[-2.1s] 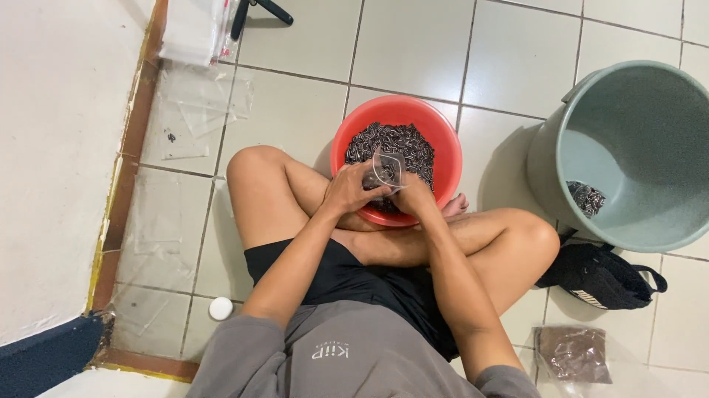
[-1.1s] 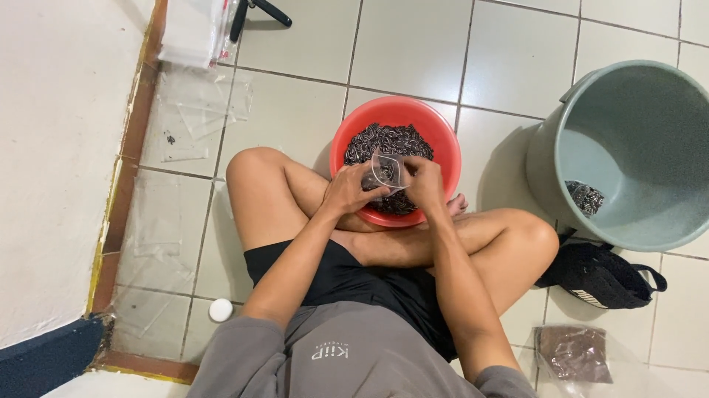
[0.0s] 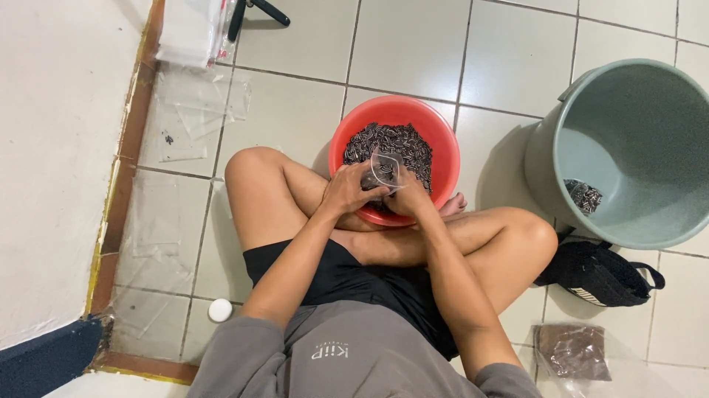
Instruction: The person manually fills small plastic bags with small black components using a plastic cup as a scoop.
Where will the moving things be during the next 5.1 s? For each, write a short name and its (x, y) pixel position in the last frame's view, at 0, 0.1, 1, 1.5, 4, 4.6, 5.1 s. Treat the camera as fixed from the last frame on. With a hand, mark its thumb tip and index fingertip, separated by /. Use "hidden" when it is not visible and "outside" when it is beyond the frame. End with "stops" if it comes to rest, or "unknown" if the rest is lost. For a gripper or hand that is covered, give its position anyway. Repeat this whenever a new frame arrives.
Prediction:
right hand: (384, 200)/(390, 173) (384, 199)/(391, 183) (401, 160)/(399, 151) (395, 168)/(386, 157) (385, 165)/(375, 160) (385, 166)/(375, 161) (390, 170)/(381, 165)

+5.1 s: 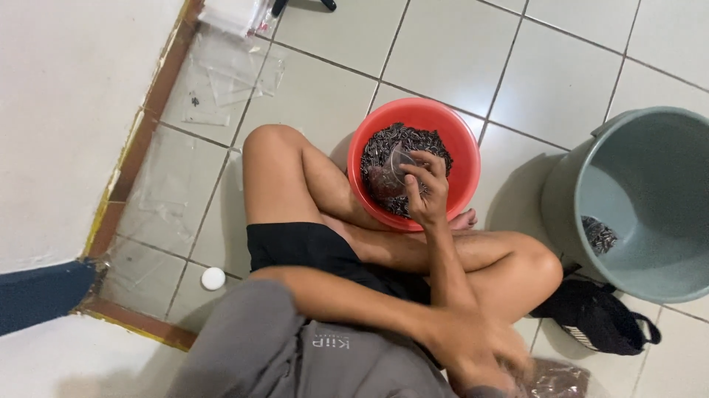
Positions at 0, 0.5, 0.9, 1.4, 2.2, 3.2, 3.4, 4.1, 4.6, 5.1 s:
left hand: (495, 375)/(509, 369) (433, 263)/(435, 222) (431, 263)/(424, 232) (429, 263)/(420, 235) (432, 267)/(421, 236) (409, 208)/(398, 155) (409, 205)/(397, 159) (408, 207)/(397, 159) (397, 175)/(396, 136) (418, 348)/(442, 312)
right hand: (408, 176)/(401, 169) (406, 176)/(398, 168) (406, 174)/(400, 163) (405, 176)/(400, 162) (408, 175)/(403, 161) (429, 173)/(421, 161) (408, 202)/(409, 186) (408, 203)/(406, 199) (403, 191)/(403, 187) (399, 189)/(400, 186)

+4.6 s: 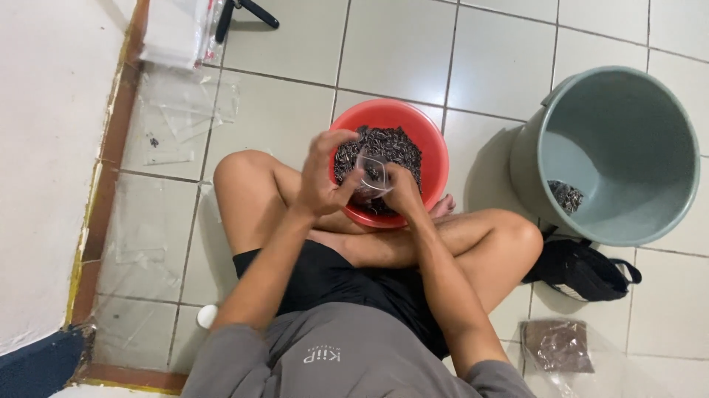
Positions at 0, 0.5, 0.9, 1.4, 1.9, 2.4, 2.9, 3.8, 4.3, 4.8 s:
left hand: (366, 175)/(357, 136) (410, 362)/(425, 327) (409, 225)/(414, 206) (370, 199)/(337, 130) (375, 207)/(370, 161) (376, 202)/(371, 163) (376, 206)/(370, 165) (375, 213)/(368, 167) (373, 206)/(363, 167) (375, 206)/(365, 169)
right hand: (378, 184)/(377, 180) (374, 183)/(374, 180) (376, 183)/(375, 181) (375, 180)/(373, 176) (391, 162)/(388, 156) (380, 168)/(376, 159) (394, 194)/(398, 182) (391, 197)/(393, 183) (391, 205)/(390, 185) (398, 192)/(400, 177)

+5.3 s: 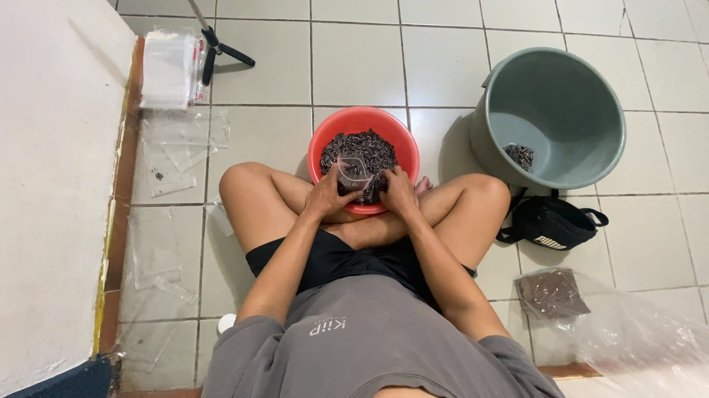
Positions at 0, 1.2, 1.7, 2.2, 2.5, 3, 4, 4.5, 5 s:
small clear zip bag of black pieces: (352, 175) (352, 174) (352, 174) (351, 175) (348, 170) (341, 162) (344, 172) stops
left hand: (361, 196)/(347, 166) (360, 196)/(347, 167) (359, 196)/(345, 167) (359, 196)/(344, 167) (361, 190)/(337, 156) (356, 176)/(338, 148) (359, 192)/(339, 158) stops
right hand: (384, 192)/(382, 177) (380, 180)/(378, 176) (381, 180)/(376, 179) (377, 181)/(374, 179) (378, 169)/(371, 165) (353, 144)/(344, 135) (356, 196)/(357, 186) (362, 184)/(357, 178) (365, 160)/(362, 152)

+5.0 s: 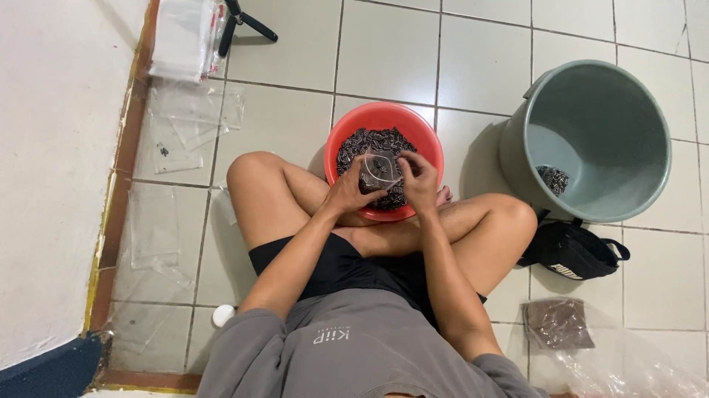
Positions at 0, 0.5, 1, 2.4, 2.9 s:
right hand: (400, 162)/(399, 153) (398, 151)/(395, 145) (380, 178)/(381, 153) (400, 151)/(398, 141) (372, 182)/(375, 167)

